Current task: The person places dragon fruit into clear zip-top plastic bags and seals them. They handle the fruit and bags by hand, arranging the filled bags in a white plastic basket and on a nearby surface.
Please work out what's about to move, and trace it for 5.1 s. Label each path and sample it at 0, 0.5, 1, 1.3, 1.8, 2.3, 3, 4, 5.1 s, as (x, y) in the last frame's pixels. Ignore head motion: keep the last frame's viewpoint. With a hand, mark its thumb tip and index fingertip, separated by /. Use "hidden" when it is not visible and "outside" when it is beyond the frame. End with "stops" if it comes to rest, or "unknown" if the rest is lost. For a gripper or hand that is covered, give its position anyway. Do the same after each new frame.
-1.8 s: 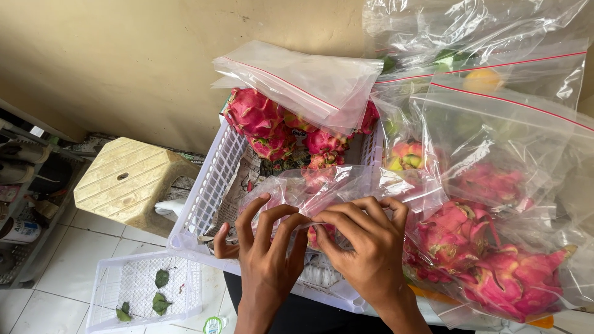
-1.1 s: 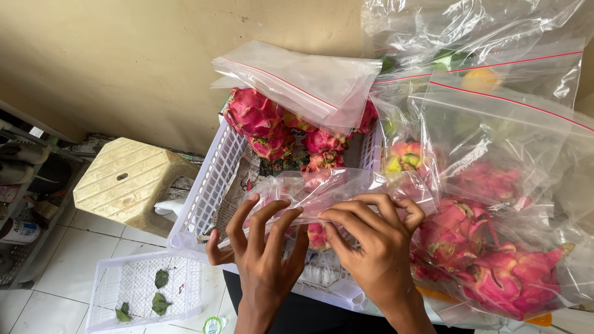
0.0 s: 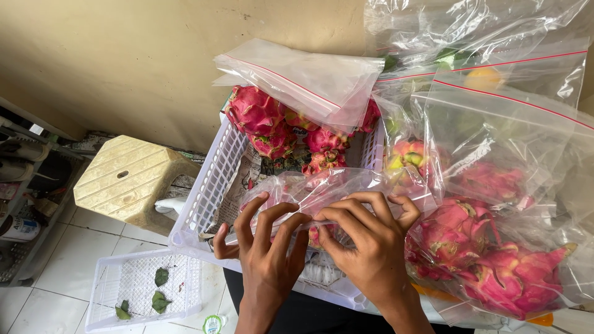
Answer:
left hand: (299, 216)/(303, 222) (289, 217)/(295, 218) (304, 213)/(309, 224) (301, 213)/(310, 224) (296, 215)/(305, 222) (298, 216)/(302, 214) (304, 216)/(310, 224) (311, 220)/(311, 221) (313, 222)/(311, 222)
right hand: (317, 219)/(320, 218) (325, 215)/(327, 215) (325, 221)/(324, 219) (321, 223)/(322, 217) (319, 218)/(320, 219) (326, 214)/(329, 214) (324, 219)/(325, 217) (331, 218)/(328, 218) (334, 226)/(333, 219)

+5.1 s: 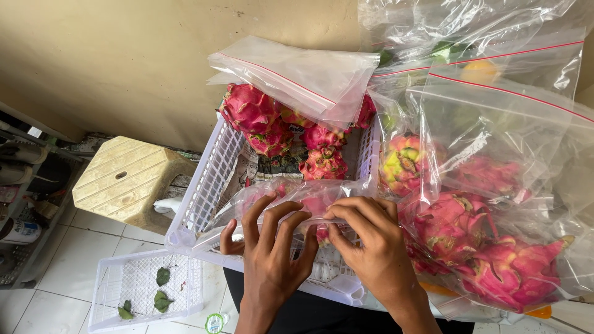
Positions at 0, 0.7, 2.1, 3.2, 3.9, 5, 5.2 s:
left hand: (308, 220)/(305, 220) (302, 213)/(307, 223) (301, 217)/(310, 224) (312, 222)/(316, 224) (309, 223)/(312, 227) stops

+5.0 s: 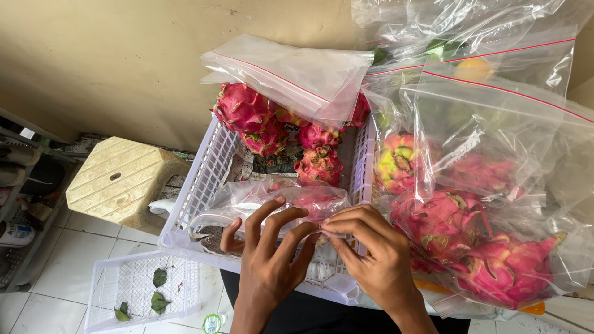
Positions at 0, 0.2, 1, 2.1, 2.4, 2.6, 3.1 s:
clear zip-top bag with two dragon fruits: (290, 204) (290, 204) (290, 206) (283, 200) (283, 192) (294, 172) (278, 175)
left hand: (310, 226)/(310, 229) (304, 224)/(308, 229) (297, 227)/(311, 236) (201, 116)/(193, 131) (220, 103)/(207, 115) (228, 112)/(212, 117) (177, 152)/(177, 105)
right hand: (325, 231)/(324, 229) (325, 233)/(324, 223) (341, 228)/(325, 234) (387, 118)/(404, 112) (248, 249)/(237, 240) (251, 189)/(240, 173) (321, 192)/(326, 166)

